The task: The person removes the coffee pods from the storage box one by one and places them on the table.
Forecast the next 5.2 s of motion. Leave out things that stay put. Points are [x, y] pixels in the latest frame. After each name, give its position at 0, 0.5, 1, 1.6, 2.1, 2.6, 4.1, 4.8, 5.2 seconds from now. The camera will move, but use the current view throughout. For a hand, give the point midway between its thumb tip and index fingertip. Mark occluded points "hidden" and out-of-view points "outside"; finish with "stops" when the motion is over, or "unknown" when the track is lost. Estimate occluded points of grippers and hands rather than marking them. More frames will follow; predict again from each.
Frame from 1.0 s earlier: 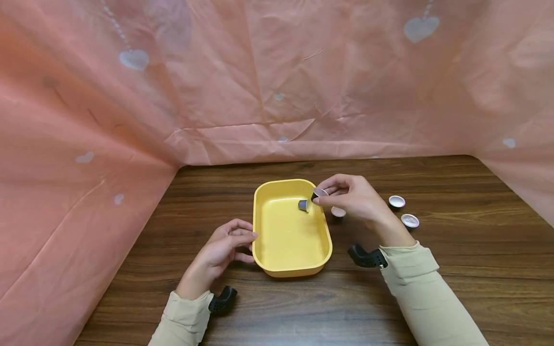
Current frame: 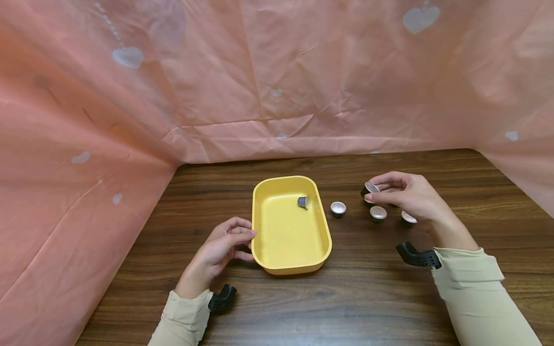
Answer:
dark coffee pod with silver lid: [370, 189] [419, 186] [432, 193] [428, 204] stops
right hand: [372, 191] [419, 186] [434, 193] [434, 204] [437, 196] [406, 183] [349, 198] [353, 180] [330, 173]

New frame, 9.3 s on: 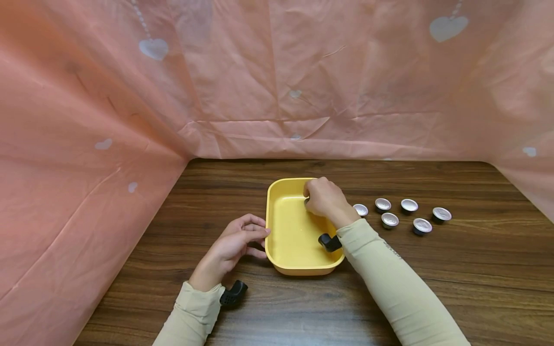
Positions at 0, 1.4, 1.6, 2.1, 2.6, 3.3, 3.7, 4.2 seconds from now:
dark coffee pod with silver lid: [307, 202] [286, 210] [279, 208] [279, 208] [279, 208] [279, 208] [290, 193] [312, 182]
right hand: [315, 202] [297, 202] [297, 205] [294, 207] [290, 210] [285, 212] [293, 198] [312, 188]

